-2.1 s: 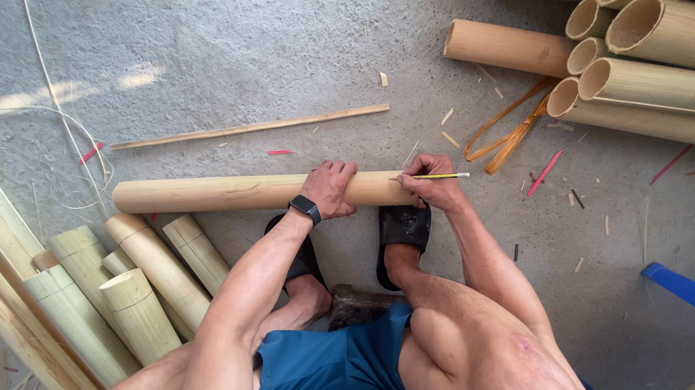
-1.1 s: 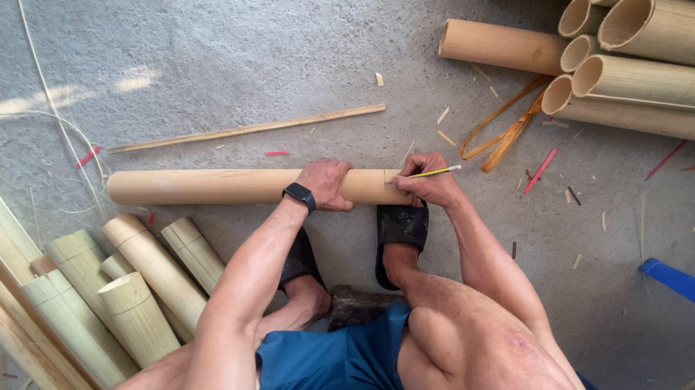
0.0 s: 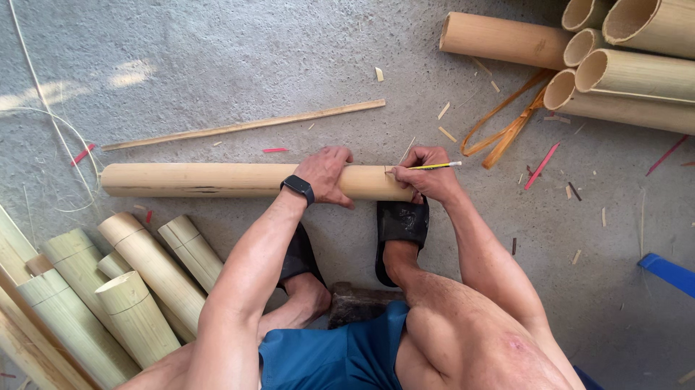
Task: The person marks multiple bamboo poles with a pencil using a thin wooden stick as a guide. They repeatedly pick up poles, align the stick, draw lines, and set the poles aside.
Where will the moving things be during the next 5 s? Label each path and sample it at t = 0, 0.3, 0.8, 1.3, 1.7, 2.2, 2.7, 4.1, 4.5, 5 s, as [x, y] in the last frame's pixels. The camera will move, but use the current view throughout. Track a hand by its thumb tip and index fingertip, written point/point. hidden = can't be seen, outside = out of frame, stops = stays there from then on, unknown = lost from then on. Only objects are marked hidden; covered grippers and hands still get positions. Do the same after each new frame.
yellow and black pencil: [425, 167] [425, 172] [426, 171] [427, 167] [425, 173] [424, 176] [444, 167] [484, 138] [508, 167] [471, 161]
pale tan bamboo pole: [258, 180] [257, 178] [257, 174] [258, 173] [257, 172] [255, 170] [217, 194] [63, 311] stops
orange-tan bamboo pole: [505, 41] [505, 41] [505, 41] [505, 41] [505, 41] [505, 41] [505, 41] [505, 41] [527, 35] [390, 94]
orange tie strap: [505, 128] [505, 128] [505, 128] [505, 128] [505, 128] [505, 128] [505, 128] [505, 128] [505, 128] [484, 122]
left hand: [353, 204]/[347, 162] [353, 202]/[346, 167] [353, 202]/[344, 164] [353, 201]/[344, 164] [351, 199]/[343, 163] [350, 195]/[344, 164] [329, 191]/[329, 156] [287, 138]/[283, 104] [466, 39]/outside [283, 100]/[286, 77]
right hand: [395, 171]/[405, 174] [395, 177]/[404, 180] [395, 175]/[405, 178] [396, 172]/[406, 175] [397, 179]/[406, 181] [394, 181]/[403, 184] [408, 158]/[415, 163] [470, 120]/[448, 133] [497, 151]/[476, 165] [457, 149]/[443, 165]

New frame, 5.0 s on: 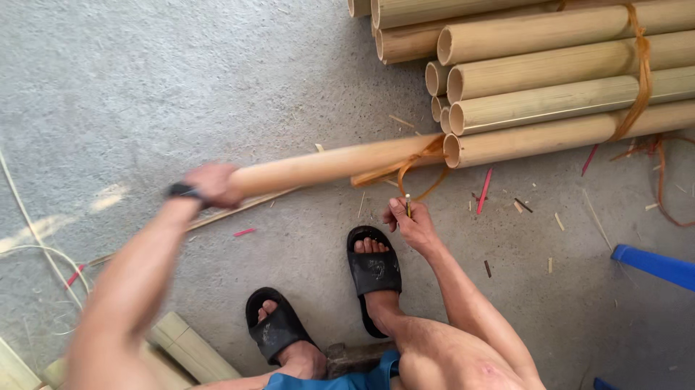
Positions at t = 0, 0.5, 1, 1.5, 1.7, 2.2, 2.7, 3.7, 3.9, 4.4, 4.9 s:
yellow and black pencil: [408, 207] [316, 185] [315, 184] [349, 206] [347, 205] [342, 207] [332, 211] [360, 202] [386, 196] [374, 214] [374, 213]
thin wooden guide stick: [223, 214] [213, 216] [238, 210] [252, 216] [253, 215] [255, 214] [262, 213] [231, 229] [221, 244] [216, 251] [217, 249]
orange-tan bamboo pole: [326, 166] [254, 238] [254, 235] [251, 231] [252, 231] [253, 227] [261, 224] [235, 240] [226, 254] stops
orange tie strap: [410, 171] [422, 185] stops
left hand: [232, 196]/[233, 175] [130, 291]/[128, 259] [127, 261]/[109, 257] [123, 251]/[112, 240] [123, 245]/[114, 240] [119, 236]/[118, 243] [116, 237]/[114, 243] [285, 238]/[285, 212] [266, 251]/[267, 224] stops
right hand: [392, 201]/[387, 216] [319, 187]/[318, 181] [333, 182]/[327, 180] [352, 211]/[342, 198] [352, 209]/[340, 200] [342, 210]/[335, 202] [339, 213]/[327, 205] [353, 201]/[344, 196] [367, 190]/[355, 208] [346, 221]/[354, 221] [347, 220]/[354, 221]

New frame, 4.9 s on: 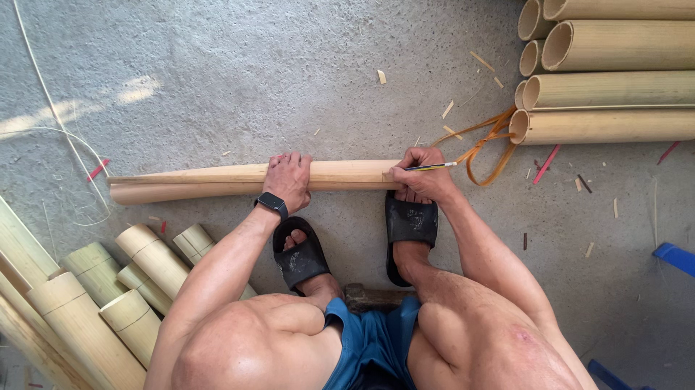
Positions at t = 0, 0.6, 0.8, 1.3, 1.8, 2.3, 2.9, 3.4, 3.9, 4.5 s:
thin wooden guide stick: [250, 173] [257, 140] stops
orange-tan bamboo pole: [256, 186] [260, 170] [270, 182] [274, 191] [274, 191] [270, 191] [266, 185] [268, 187] [269, 184] [270, 181]
left hand: [302, 189]/[307, 161] [335, 186]/[329, 155] [337, 195]/[338, 163] [337, 199]/[341, 168] [337, 200]/[341, 171] [340, 201]/[337, 168] [346, 201]/[338, 170] [353, 201]/[338, 174] [352, 200]/[338, 174] [351, 198]/[341, 165]

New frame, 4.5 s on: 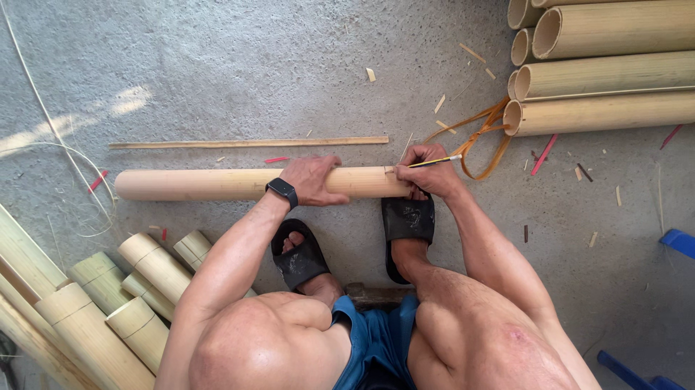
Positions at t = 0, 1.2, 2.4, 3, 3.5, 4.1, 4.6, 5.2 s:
yellow and black pencil: [428, 163] [445, 149] [367, 189] [375, 188] [375, 193] [376, 189] [369, 186] [390, 179]
pale tan bamboo pole: [96, 343] [96, 343] [96, 343] outside outside outside outside hidden
orange-tan bamboo pole: [264, 184] [233, 179] outside outside outside stops
slim green bamboo pole: [201, 258] [201, 258] [238, 321] outside outside outside outside outside
cream bamboo pole: [160, 273] [160, 273] [198, 324] outside outside outside stops
slim pale green bamboo pole: [150, 298] [150, 298] [150, 298] outside outside outside outside [196, 387]
yellow-green bamboo pole: [141, 338] [141, 338] [141, 338] outside outside stops
thick green bamboo pole: [102, 285] [102, 285] [102, 285] [107, 341] outside stops
brown bamboo pole: hidden hidden hidden [52, 368] outside stops
short brown wooden club: hidden hidden hidden outside hidden hidden outside [272, 351]
left hand: [345, 198]/[335, 166] [331, 182]/[334, 139] [280, 324]/[233, 317] outside outside/[262, 381] outside outside [281, 352]/[275, 328]
right hand: [397, 171]/[405, 172] [410, 148]/[416, 150] [342, 202]/[348, 202] [351, 199]/[356, 199] [352, 205]/[357, 204] [353, 202]/[357, 203] [345, 198]/[351, 199] [360, 188]/[366, 190]

